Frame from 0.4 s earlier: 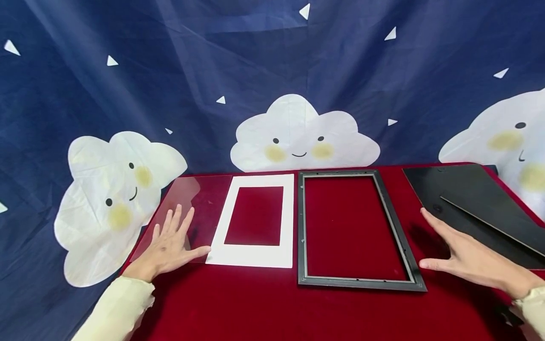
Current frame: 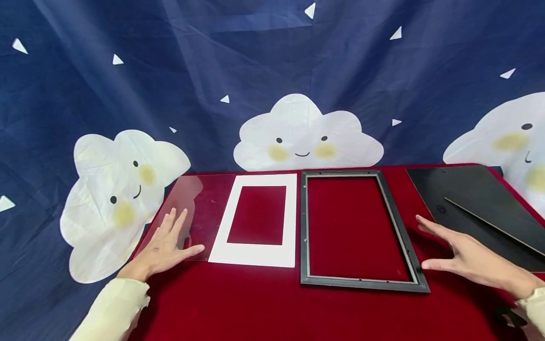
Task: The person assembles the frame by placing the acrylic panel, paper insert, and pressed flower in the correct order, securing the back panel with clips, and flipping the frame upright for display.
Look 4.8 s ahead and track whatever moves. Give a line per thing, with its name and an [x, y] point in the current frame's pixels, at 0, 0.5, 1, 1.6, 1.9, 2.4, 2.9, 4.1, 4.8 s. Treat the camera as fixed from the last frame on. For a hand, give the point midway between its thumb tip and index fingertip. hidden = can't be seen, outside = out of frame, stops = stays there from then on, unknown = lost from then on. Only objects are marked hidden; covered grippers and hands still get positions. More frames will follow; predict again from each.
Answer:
clear acrylic panel: [191, 213] [191, 213] [191, 213] [191, 215] [190, 215] [190, 215] [188, 214] [188, 203] [209, 206]
left hand: [190, 228] [174, 233] [168, 237] [160, 242] [160, 245] [151, 241] [137, 232] [124, 222] [145, 225]
right hand: [419, 241] [413, 247] [410, 249] stops

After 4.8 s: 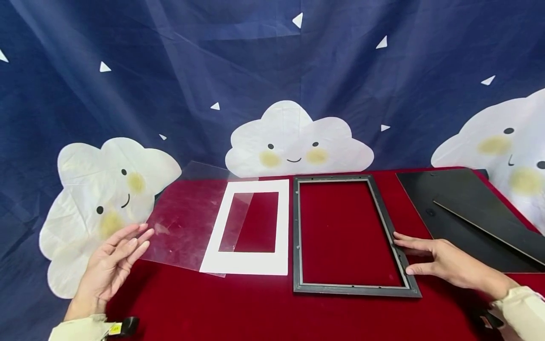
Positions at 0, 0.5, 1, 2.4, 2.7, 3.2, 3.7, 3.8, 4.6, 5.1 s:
clear acrylic panel: [199, 213] [219, 219] [236, 216] [274, 226] [280, 227] [292, 225] [308, 224] [311, 224] [333, 222] [343, 223]
left hand: [133, 235] [154, 235] [169, 231] [216, 227] [223, 228] [236, 228] [256, 231] [261, 231] [286, 234] [297, 235]

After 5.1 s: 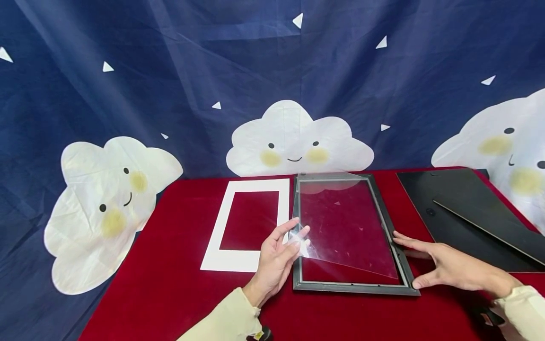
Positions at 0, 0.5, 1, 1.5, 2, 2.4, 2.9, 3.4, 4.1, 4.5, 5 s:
left hand: [297, 234] [304, 237] [304, 246] [304, 252] [304, 252] [305, 252] [304, 257] [286, 250] [234, 237] [216, 238] [206, 240]

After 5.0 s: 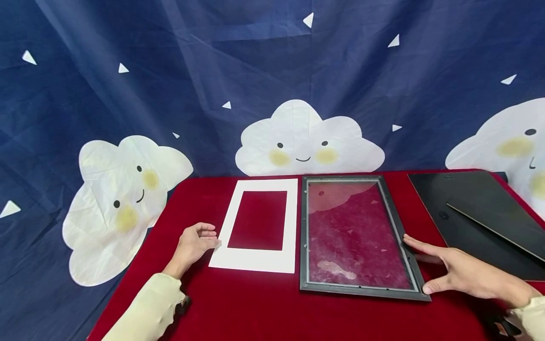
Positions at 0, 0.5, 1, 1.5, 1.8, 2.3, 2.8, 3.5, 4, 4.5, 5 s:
white paper mat: [261, 220] [263, 219] [261, 217] [255, 213] [260, 211] [275, 209] [292, 215] [309, 220] [313, 219] [330, 223] [333, 224]
left hand: [215, 237] [216, 233] [214, 227] [207, 227] [208, 228] [224, 226] [241, 229] [260, 232] [266, 232] [287, 237] [293, 240]

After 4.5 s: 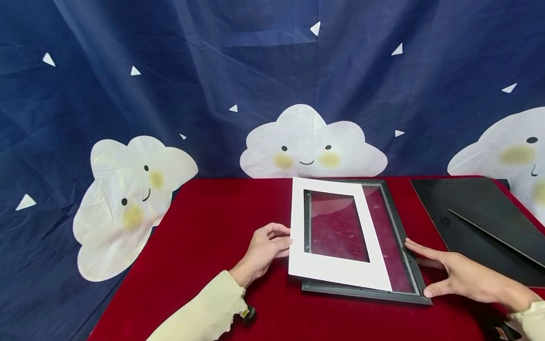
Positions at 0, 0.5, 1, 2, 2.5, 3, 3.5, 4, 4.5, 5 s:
clear acrylic panel: [353, 232] [353, 232] [353, 232] [353, 232] [353, 232] [353, 232] [353, 231] [340, 231] [322, 230] [315, 231]
white paper mat: [333, 224] [336, 226] [347, 227] [353, 228] [353, 230] [353, 230] [353, 230] [339, 230] [321, 228] [315, 229]
black picture frame: [353, 235] [353, 235] [353, 235] [353, 235] [353, 235] [353, 235] [354, 234] [341, 234] [322, 233] [316, 233]
left hand: [290, 238] [296, 240] [306, 239] [311, 243] [308, 243] [304, 243] [305, 243] [292, 242] [273, 241] [268, 244]
right hand: [416, 267] [416, 267] [415, 267] [415, 267] [415, 267] [415, 267] [414, 268] [397, 265] [372, 264] [365, 263]

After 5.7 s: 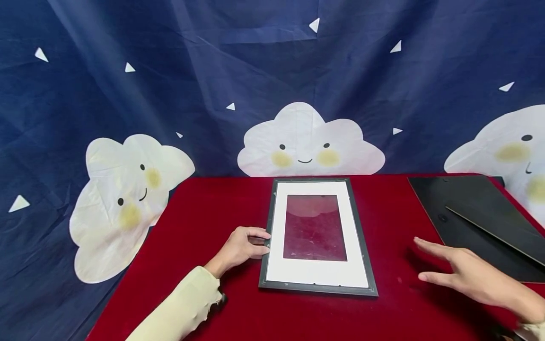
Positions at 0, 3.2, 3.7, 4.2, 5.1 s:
purple dried flower sprig: hidden hidden hidden [439, 255] [339, 228]

